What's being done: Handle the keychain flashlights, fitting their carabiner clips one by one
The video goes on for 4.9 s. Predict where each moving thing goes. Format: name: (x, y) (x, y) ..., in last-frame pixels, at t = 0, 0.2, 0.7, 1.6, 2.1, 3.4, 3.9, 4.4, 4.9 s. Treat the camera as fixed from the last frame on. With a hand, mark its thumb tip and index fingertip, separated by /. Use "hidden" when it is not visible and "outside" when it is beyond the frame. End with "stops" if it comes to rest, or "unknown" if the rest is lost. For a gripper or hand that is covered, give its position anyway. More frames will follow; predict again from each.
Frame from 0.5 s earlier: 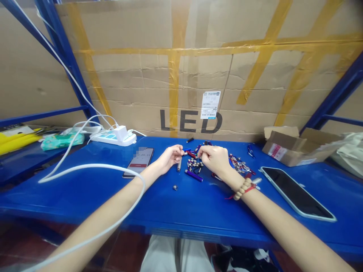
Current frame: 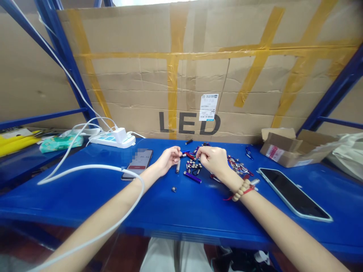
green keychain flashlight: hidden hidden hidden hidden hidden (221, 143) (225, 137) (225, 142) (209, 151)
left hand: (179, 155)/(179, 150) (179, 155)/(178, 150) (176, 153)/(175, 149) (182, 161)/(180, 154) (181, 162)/(185, 159) (183, 150)/(179, 145) (183, 145)/(179, 146) (187, 148)/(182, 150) (183, 150)/(180, 146)
right hand: (204, 154)/(197, 158) (204, 154)/(197, 159) (203, 155)/(195, 160) (198, 154)/(195, 151) (211, 152)/(209, 149) (216, 145)/(214, 140) (222, 137)/(221, 131) (221, 143)/(217, 138) (209, 154)/(203, 146)

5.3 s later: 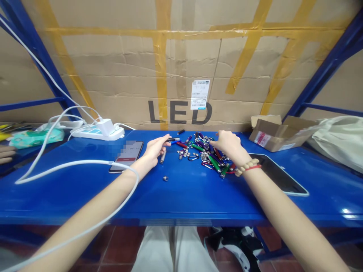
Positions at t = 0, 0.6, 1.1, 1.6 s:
left hand: (172, 134)/(171, 137) (171, 135)/(170, 138) (173, 135)/(171, 137) (176, 141)/(172, 139)
right hand: (211, 141)/(215, 138) (215, 147)/(211, 144) (211, 140)/(207, 136) (208, 134)/(206, 131)

